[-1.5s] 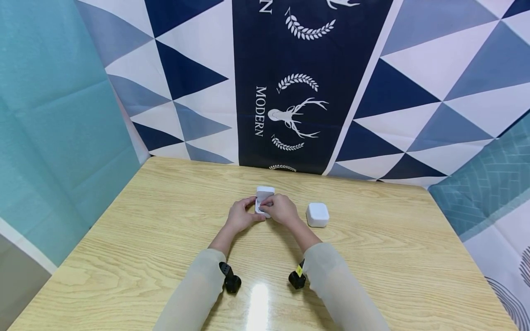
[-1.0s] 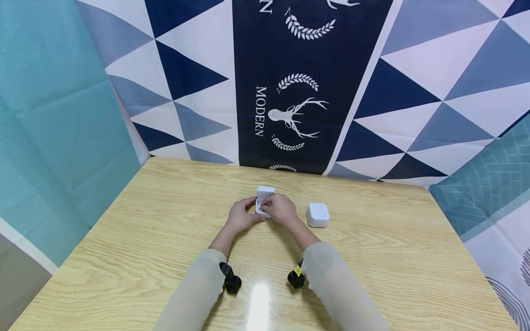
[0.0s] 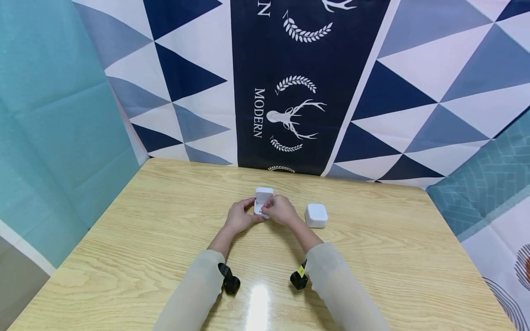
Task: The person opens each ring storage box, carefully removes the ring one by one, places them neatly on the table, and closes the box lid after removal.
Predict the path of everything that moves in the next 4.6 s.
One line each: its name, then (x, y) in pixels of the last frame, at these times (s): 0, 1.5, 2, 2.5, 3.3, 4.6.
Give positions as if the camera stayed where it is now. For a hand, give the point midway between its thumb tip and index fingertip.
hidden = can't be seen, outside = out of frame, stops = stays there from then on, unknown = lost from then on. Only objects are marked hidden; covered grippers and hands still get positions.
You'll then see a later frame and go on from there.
small metal ring: hidden (265, 209) (266, 211) (266, 213) (266, 218) (263, 225)
right hand: (271, 210) (276, 207) (277, 209) (277, 211) (277, 216) (274, 222)

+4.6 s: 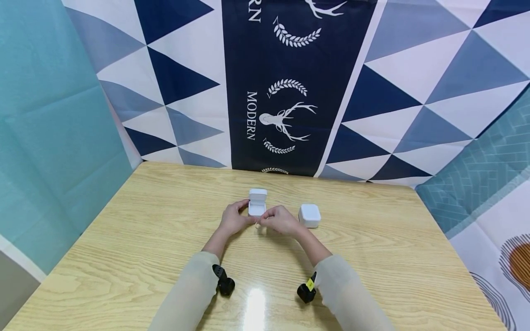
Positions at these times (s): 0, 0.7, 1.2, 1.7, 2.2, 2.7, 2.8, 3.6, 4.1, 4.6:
small metal ring: (258, 226) (257, 228) (257, 229) (255, 232) (254, 232) (253, 233) (253, 233) stops
right hand: (268, 223) (267, 225) (266, 227) (266, 229) (264, 230) (263, 231) stops

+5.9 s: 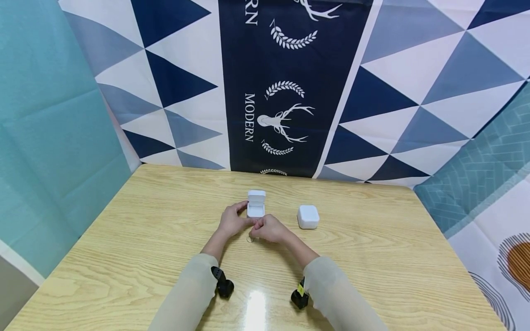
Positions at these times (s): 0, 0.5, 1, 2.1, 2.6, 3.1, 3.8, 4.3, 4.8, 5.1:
right hand: (260, 236) (261, 237) (260, 237) (264, 230) (272, 214) (275, 198) (272, 193) stops

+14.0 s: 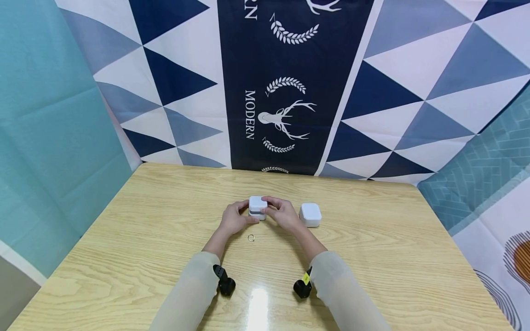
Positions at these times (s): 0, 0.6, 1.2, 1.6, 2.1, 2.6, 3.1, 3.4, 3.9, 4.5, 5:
left hand: (264, 209) (264, 209) (264, 209) (263, 206) (264, 207) (264, 208) (264, 207) (264, 207) (262, 205) (265, 199) (279, 200)
right hand: (269, 203) (270, 204) (270, 205) (269, 203) (269, 205) (270, 206) (270, 205) (272, 205) (278, 201) (287, 196) (303, 194)

